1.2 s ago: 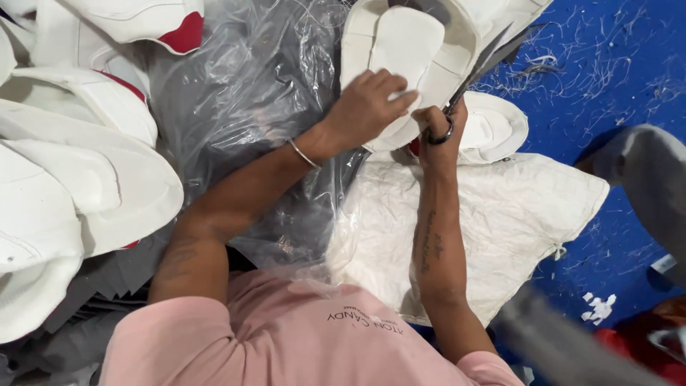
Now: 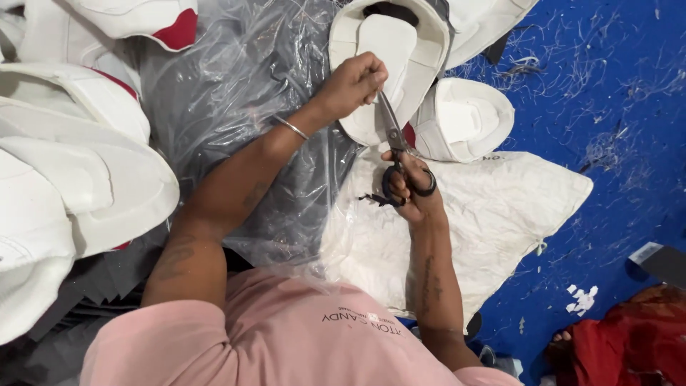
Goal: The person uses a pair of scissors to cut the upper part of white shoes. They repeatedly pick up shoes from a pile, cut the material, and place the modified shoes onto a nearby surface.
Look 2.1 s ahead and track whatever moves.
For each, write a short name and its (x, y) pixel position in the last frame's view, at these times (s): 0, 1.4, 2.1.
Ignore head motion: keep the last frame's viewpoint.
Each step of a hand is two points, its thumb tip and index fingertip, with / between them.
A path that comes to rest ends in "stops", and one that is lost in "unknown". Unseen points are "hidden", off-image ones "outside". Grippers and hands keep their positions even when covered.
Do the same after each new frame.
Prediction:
white shoe upper: (388, 66) (416, 57) (406, 64)
black-handled scissors: (398, 148) (493, 97) (441, 135)
left hand: (384, 74)/(382, 78) (360, 90)/(365, 69) (375, 105)/(382, 79)
right hand: (410, 153)/(388, 157) (451, 113)/(472, 83) (426, 127)/(435, 94)

